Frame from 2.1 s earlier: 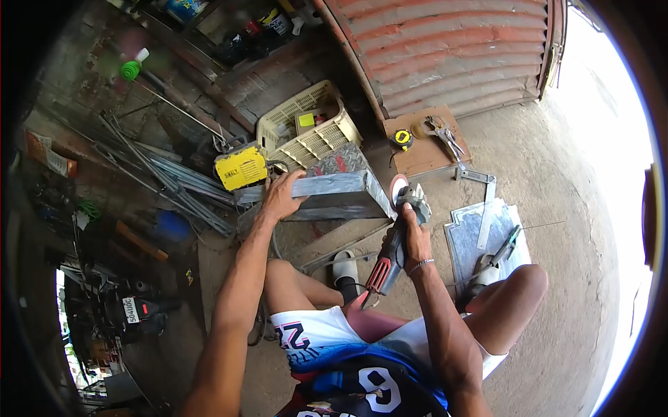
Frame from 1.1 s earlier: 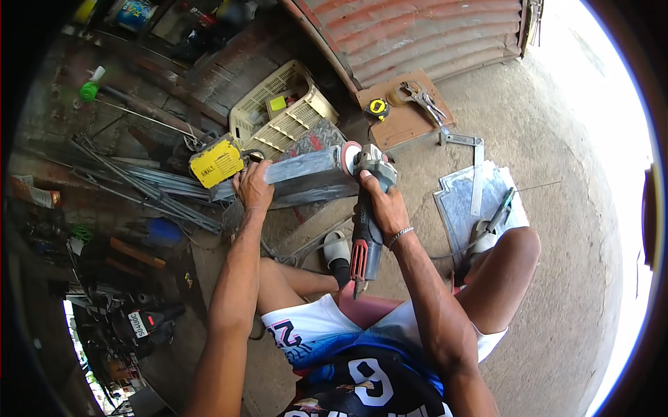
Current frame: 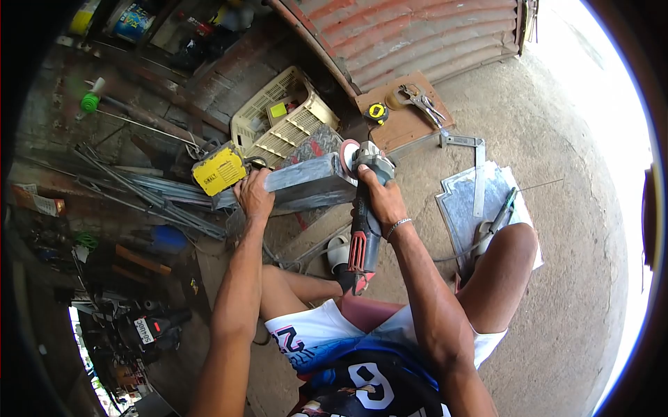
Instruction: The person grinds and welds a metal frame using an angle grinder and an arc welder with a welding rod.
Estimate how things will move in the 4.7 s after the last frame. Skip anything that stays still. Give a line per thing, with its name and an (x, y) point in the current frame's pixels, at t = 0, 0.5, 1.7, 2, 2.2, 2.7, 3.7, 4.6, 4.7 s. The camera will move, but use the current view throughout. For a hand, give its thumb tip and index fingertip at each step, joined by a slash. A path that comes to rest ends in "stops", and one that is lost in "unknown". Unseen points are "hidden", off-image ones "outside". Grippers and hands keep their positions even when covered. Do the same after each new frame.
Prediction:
right hand: (362, 169)/(361, 192) (362, 173)/(361, 195) (360, 182)/(361, 200) stops

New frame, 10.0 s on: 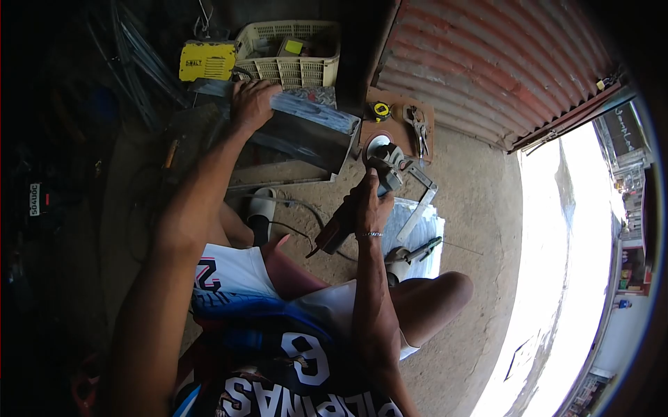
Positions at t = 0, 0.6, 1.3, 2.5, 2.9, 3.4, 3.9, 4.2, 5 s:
angle grinder: (360, 194) (357, 183) (361, 181) (370, 190) (361, 202) (343, 205) (346, 201) (356, 199) (356, 196)
galvanized sheet-metal frame: (284, 118) (282, 121) (282, 121) (279, 113) (274, 116) (281, 120) (283, 136) stops
left hand: (268, 106)/(278, 88) (266, 112)/(276, 94) (264, 113)/(274, 98) (264, 109)/(275, 90) (262, 120)/(270, 100) (278, 124)/(284, 107) (285, 147)/(294, 120) unknown
right hand: (374, 171)/(366, 184) (372, 156)/(359, 170) (375, 153)/(360, 165) (380, 163)/(375, 180) (359, 181)/(373, 187) (329, 190)/(354, 190) (334, 184)/(354, 192) (344, 181)/(363, 191) (344, 180)/(366, 188)

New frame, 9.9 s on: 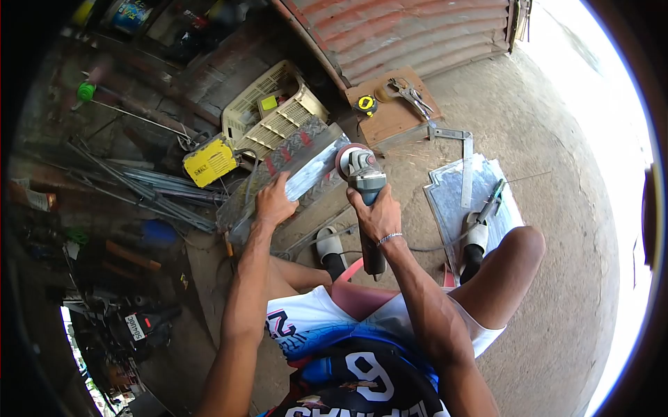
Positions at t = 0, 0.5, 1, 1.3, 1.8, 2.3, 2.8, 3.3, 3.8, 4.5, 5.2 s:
angle grinder: (368, 204) (373, 199) (381, 199) (373, 192) (372, 189) (380, 191) (378, 190) (376, 188) (375, 187) (376, 199) (372, 194)
right hand: (351, 191)/(379, 190) (355, 182)/(382, 187) (369, 175)/(389, 184) (360, 168)/(381, 177) (361, 161)/(380, 178) (371, 162)/(376, 179) (368, 158)/(376, 181) (365, 160)/(377, 180) (365, 160)/(378, 182) (363, 174)/(382, 185) (355, 174)/(381, 181)

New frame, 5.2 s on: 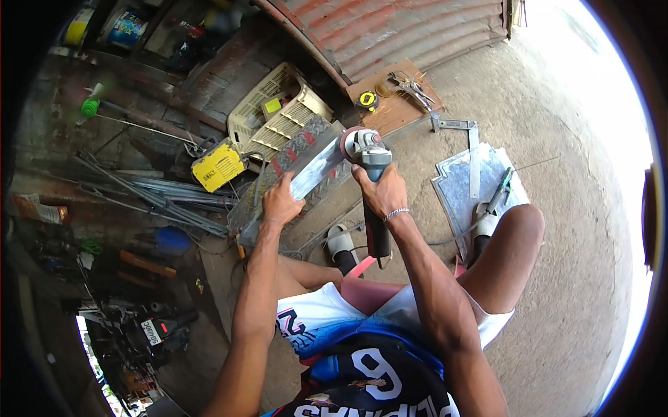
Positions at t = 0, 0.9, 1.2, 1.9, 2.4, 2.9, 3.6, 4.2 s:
right hand: (355, 168)/(383, 174) (363, 174)/(388, 181) (362, 170)/(386, 178) (365, 168)/(391, 178) (363, 162)/(389, 172) (363, 155)/(383, 175) (349, 162)/(380, 167) (354, 174)/(385, 175)

